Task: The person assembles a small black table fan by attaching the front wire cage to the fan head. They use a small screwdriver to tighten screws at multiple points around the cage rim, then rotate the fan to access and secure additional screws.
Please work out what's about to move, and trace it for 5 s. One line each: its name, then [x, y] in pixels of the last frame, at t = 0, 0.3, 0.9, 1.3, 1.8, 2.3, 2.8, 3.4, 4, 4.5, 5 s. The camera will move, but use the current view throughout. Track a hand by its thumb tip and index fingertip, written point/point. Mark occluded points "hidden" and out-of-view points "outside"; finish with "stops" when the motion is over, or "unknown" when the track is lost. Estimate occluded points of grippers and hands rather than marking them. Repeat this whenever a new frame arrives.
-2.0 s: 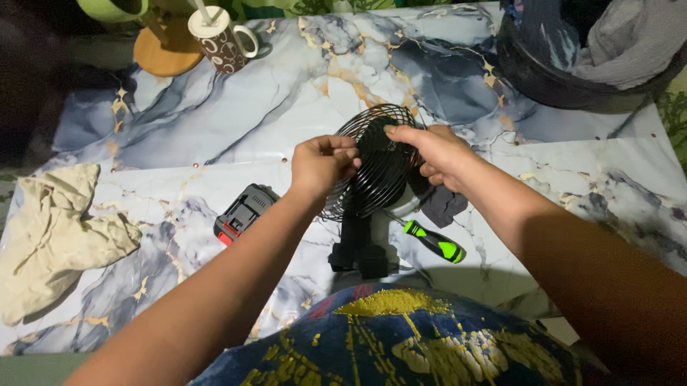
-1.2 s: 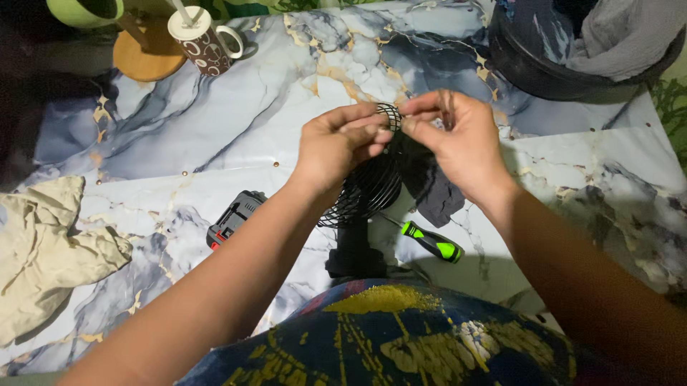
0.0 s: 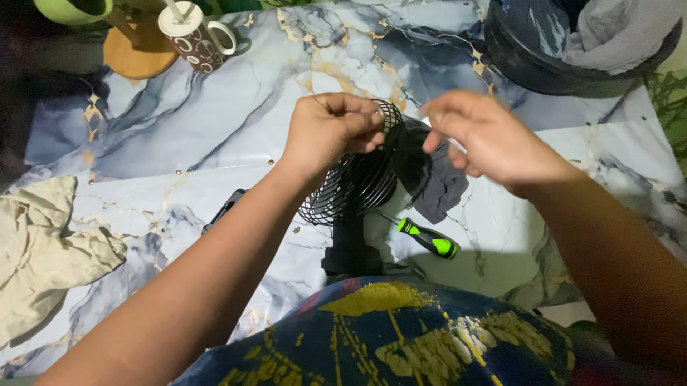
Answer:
thin silver metal screwdriver: [449, 139] [412, 129] [411, 143] [430, 152] [425, 141] [427, 138] [432, 118] [418, 120] [427, 123] [441, 141] [431, 142]
small metal cage clip: [383, 125] [383, 125] [400, 137] [411, 145] [408, 138] [408, 140] [414, 127] [403, 130] hidden hidden hidden
left hand: [377, 113]/[379, 112] [376, 124]/[376, 118] [383, 134]/[389, 121] [360, 133]/[358, 128] [374, 153]/[361, 140] [384, 169]/[364, 144] [382, 170]/[363, 146] [383, 171]/[362, 148] [381, 168]/[363, 146] stops
right hand: [436, 119]/[420, 119] [428, 147]/[419, 130] [421, 158]/[426, 158] [437, 161]/[438, 164] [430, 138]/[440, 144] [425, 134]/[440, 140] [433, 116]/[444, 120] [418, 119]/[435, 117] [424, 119]/[429, 126] [430, 133]/[424, 137] [432, 139]/[423, 144]

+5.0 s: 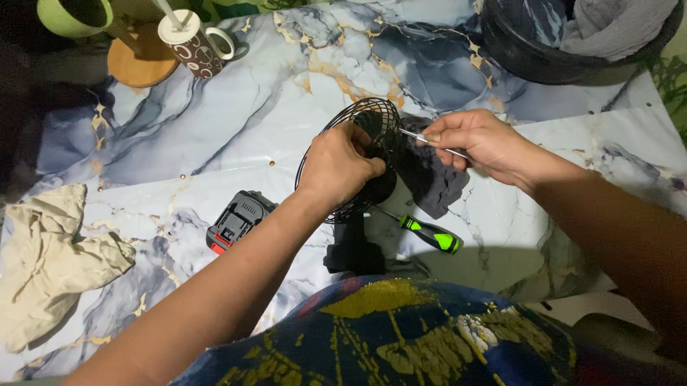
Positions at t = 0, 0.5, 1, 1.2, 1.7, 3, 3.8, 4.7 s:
thin silver metal screwdriver: [432, 142] [431, 142] [427, 142] [425, 143] [421, 142] [419, 140] [421, 142] [414, 142]
left hand: [377, 167]/[361, 147] [376, 168]/[361, 148] [373, 168]/[361, 145] [377, 168]/[363, 144] [371, 168]/[362, 143] [364, 168]/[350, 151] [362, 169]/[349, 154] [401, 215]/[401, 212]
right hand: [432, 138]/[424, 143] [432, 138]/[424, 142] [425, 139]/[420, 143] [424, 141]/[420, 143] [421, 140]/[417, 142] [424, 139]/[415, 141] [423, 139]/[414, 140] [415, 139]/[408, 140]

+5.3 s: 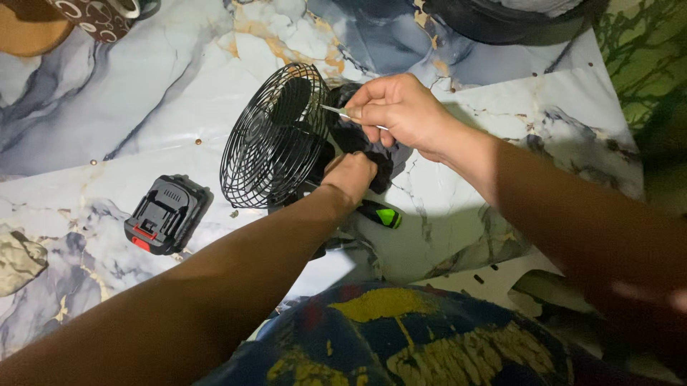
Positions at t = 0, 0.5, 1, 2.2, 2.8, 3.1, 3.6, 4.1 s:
small black table fan with wire cage: [281, 148] [281, 148] [280, 160] stops
left hand: [359, 174]/[364, 174] [337, 159]/[342, 155] [308, 91]/[310, 87] [307, 98]/[314, 88] [309, 104]/[315, 89] [302, 95]/[312, 88] [307, 99]/[313, 88] [288, 95]/[285, 89]

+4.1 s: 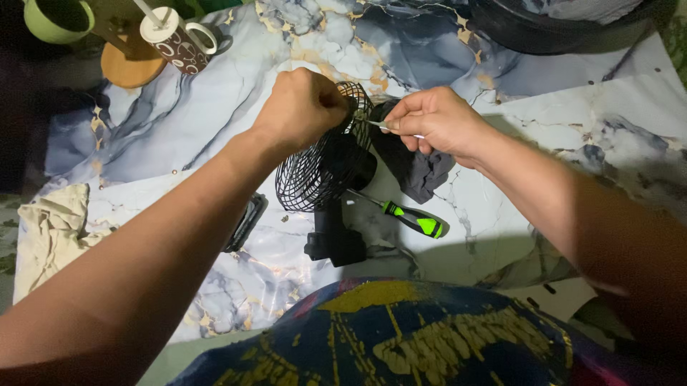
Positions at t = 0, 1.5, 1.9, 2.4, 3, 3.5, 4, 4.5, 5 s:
left hand: [337, 113]/[335, 107] [351, 117]/[352, 105] [350, 120]/[353, 109] [352, 118]/[359, 112] [362, 139]/[348, 115] [359, 151]/[339, 134] [361, 115]/[361, 98] [361, 117]/[364, 111] [361, 119]/[358, 105]
right hand: [391, 124]/[389, 130] [396, 124]/[393, 128] [394, 124]/[393, 126] [395, 122]/[395, 122] [394, 123]/[396, 124] [396, 123]/[398, 125] [393, 127]/[396, 127] [392, 126]/[394, 127] [395, 127]/[403, 132]

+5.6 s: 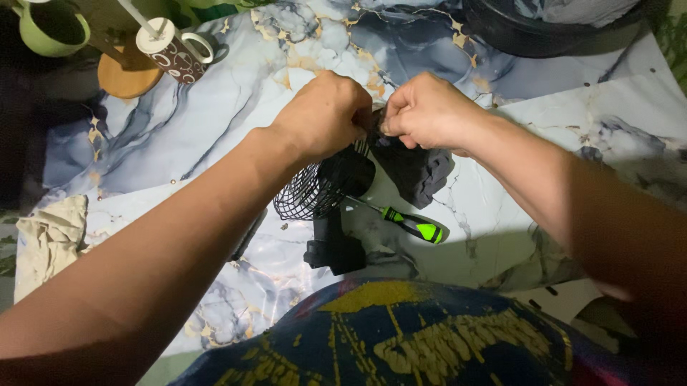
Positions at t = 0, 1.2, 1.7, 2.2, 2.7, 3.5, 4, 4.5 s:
small metal cage clip: hidden [359, 106] [354, 100] [346, 105] [333, 104] [333, 102] [336, 104] [340, 112]
left hand: [356, 130]/[362, 123] [346, 97]/[356, 91] [341, 97]/[349, 88] [336, 98]/[343, 87] [323, 89]/[334, 89] [321, 100]/[327, 91] [323, 100]/[334, 97] [327, 108]/[330, 101]

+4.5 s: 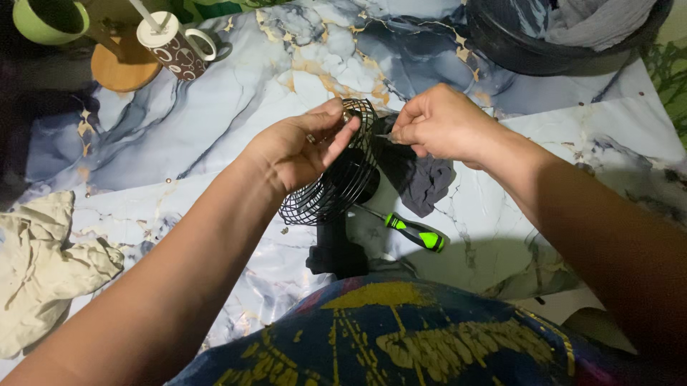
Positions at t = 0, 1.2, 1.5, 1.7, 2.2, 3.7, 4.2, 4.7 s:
small metal cage clip: [347, 115] [334, 112] [331, 111] [329, 111] [325, 111] hidden hidden hidden
left hand: [335, 110]/[338, 104] [337, 121]/[339, 119] [348, 122]/[344, 116] [351, 118]/[347, 114] [350, 119]/[347, 113] [353, 137]/[361, 127] [352, 132]/[359, 122] [357, 135]/[361, 124]

